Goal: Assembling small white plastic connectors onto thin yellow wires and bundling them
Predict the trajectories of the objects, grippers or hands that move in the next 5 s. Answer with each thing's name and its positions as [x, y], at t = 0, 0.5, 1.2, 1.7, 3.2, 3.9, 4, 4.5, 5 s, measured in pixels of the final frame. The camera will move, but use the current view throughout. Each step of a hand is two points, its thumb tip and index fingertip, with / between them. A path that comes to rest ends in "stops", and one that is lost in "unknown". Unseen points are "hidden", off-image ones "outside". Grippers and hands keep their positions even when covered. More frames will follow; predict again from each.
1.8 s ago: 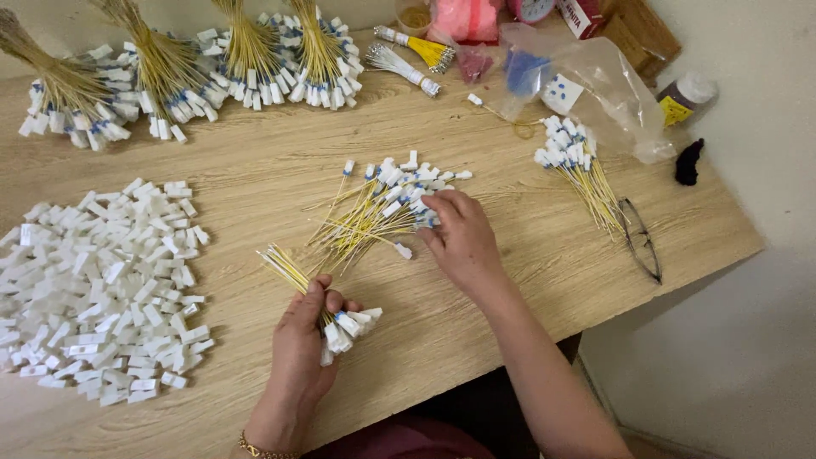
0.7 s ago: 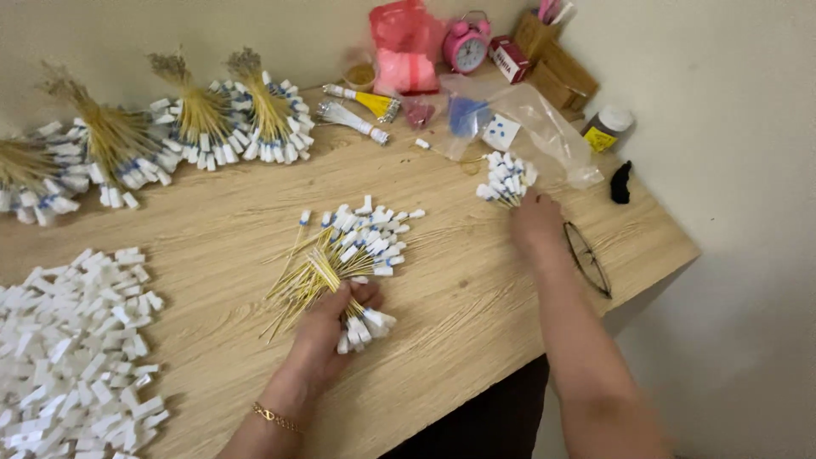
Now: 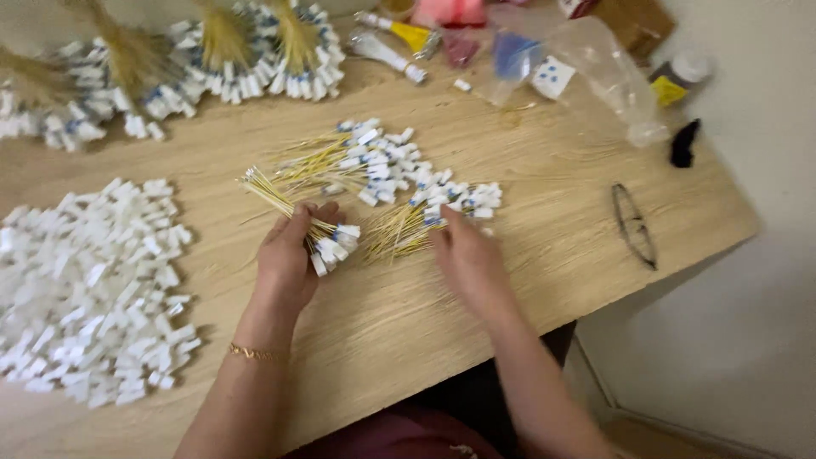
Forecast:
neat bundle of yellow wires with white connectors: [306, 223] [302, 290] [309, 293] [317, 295] [325, 305] stops
smaller loose pile of yellow connector wires: [436, 213] [421, 226] [411, 221] stops
small handful of yellow connector wires: hidden hidden [439, 257] [436, 263] [439, 279] [409, 252] [410, 252] [396, 250] [434, 232]
left hand: [303, 205]/[316, 208] [297, 273]/[313, 272] [302, 278]/[318, 279] [311, 278]/[328, 281] [322, 287]/[336, 291] stops
right hand: [432, 238]/[438, 213] [429, 267]/[424, 243] [455, 277]/[459, 240] [448, 278]/[452, 249] [413, 258]/[413, 267] [397, 236]/[387, 238] [393, 230]/[384, 239] [382, 240]/[385, 238] [439, 205]/[424, 207]

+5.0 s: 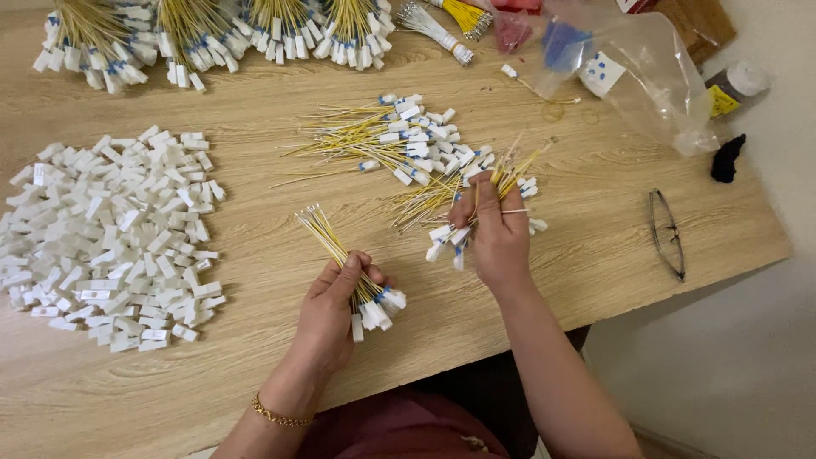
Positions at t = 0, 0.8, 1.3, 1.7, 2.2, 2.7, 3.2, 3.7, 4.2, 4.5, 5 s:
neat bundle of yellow wires with white connectors: [354, 274] [394, 267] [398, 269] [374, 263] [384, 267] [383, 276] [390, 287] [384, 283] [382, 277] stops
small handful of yellow connector wires: [479, 210] [458, 232] [464, 226] [462, 229] [455, 239] [448, 248] [440, 262] [446, 247] [452, 240] [448, 240] [438, 247]
left hand: [355, 255]/[370, 260] [408, 262]/[408, 260] [411, 271]/[395, 267] [390, 253]/[395, 247] [406, 264]/[410, 254] [408, 258]/[409, 281] [419, 266]/[422, 286] [415, 265]/[416, 271] [423, 262]/[425, 254] [402, 252]/[404, 241] [409, 256]/[405, 245]
right hand: [489, 183]/[472, 184] [461, 214]/[443, 213] [476, 208]/[461, 204] [485, 208]/[468, 205] [460, 224]/[448, 235] [454, 237]/[442, 250] [436, 247]/[423, 257] [444, 239]/[428, 252] [454, 225]/[438, 232] [443, 224]/[429, 233] [427, 234]/[413, 243]

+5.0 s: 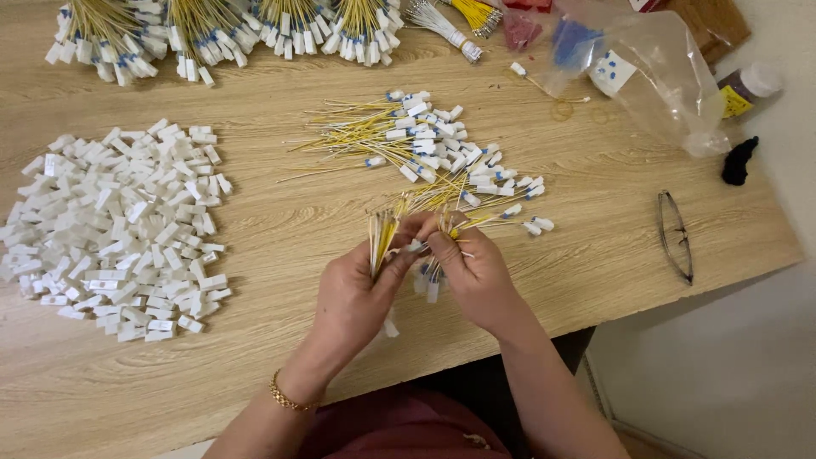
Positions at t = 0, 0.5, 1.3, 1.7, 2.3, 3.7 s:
small handful of yellow connector wires: [442, 245] [452, 241] [460, 230] [451, 236] [465, 229] [415, 262]
left hand: [413, 254]/[409, 242] [414, 258]/[408, 245] [417, 265]/[406, 245] [419, 251]/[415, 242] [414, 257]/[411, 255] [414, 257]/[420, 260]
right hand: [431, 231]/[417, 240] [454, 212]/[436, 218] [465, 212]/[447, 219] [448, 220]/[432, 226] [486, 202]/[470, 199] [406, 249]/[392, 230]

